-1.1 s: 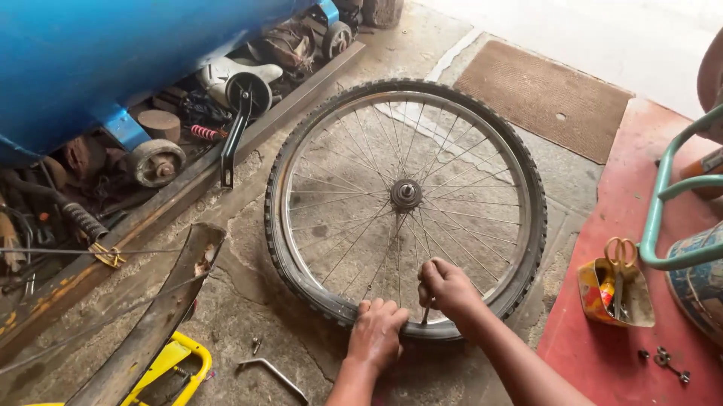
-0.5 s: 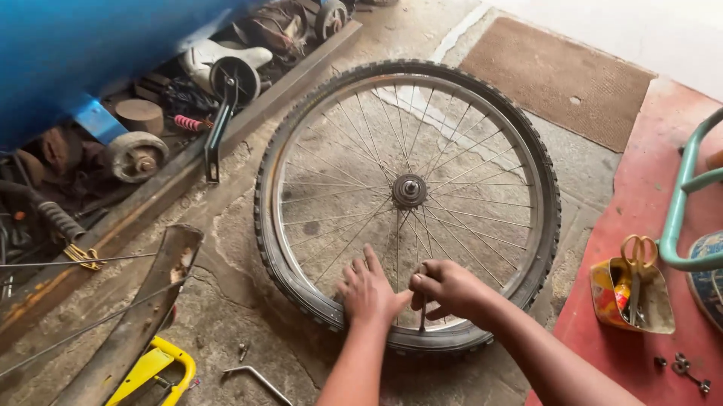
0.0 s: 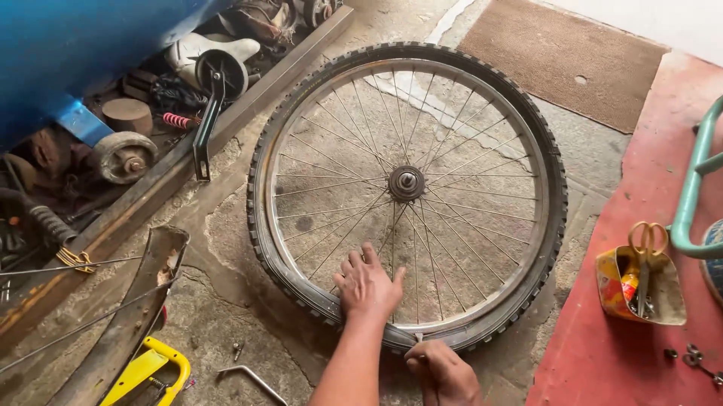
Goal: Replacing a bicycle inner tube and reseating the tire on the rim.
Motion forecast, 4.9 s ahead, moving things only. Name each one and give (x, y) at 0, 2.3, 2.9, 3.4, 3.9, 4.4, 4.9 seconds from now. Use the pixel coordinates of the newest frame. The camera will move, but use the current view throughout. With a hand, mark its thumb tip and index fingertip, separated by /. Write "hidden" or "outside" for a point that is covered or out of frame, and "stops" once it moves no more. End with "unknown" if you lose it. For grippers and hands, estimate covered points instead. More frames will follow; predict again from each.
metal tire lever: (423, 352) hidden hidden (422, 309) (421, 309) (417, 332) (415, 351)
right hand: (412, 358)/(413, 355) (419, 251)/(415, 256) (411, 234)/(401, 241) (415, 249)/(407, 262) (420, 249)/(412, 260) (413, 303)/(407, 315) (387, 376)/(390, 376)

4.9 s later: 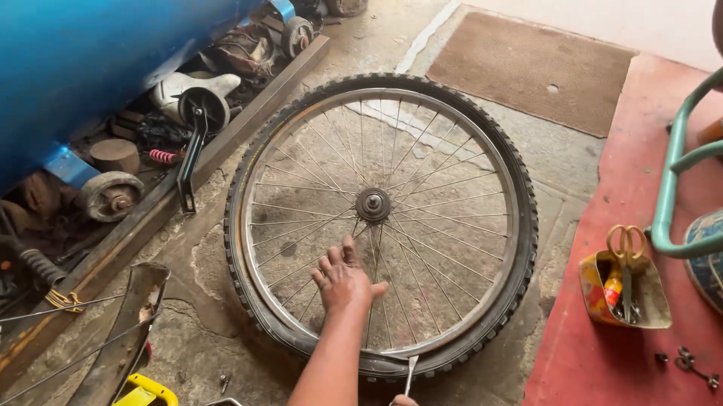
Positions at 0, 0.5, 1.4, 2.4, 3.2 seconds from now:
metal tire lever: (409, 380) (430, 375) (404, 330) (391, 373) (379, 357)
left hand: (387, 288)/(345, 233) (404, 298)/(348, 242) (394, 300)/(349, 244) (393, 298)/(347, 242) (270, 326)/(285, 358)
right hand: outside (385, 391)/(386, 384) (391, 281)/(387, 296) outside/(343, 403) (384, 380)/(379, 341)

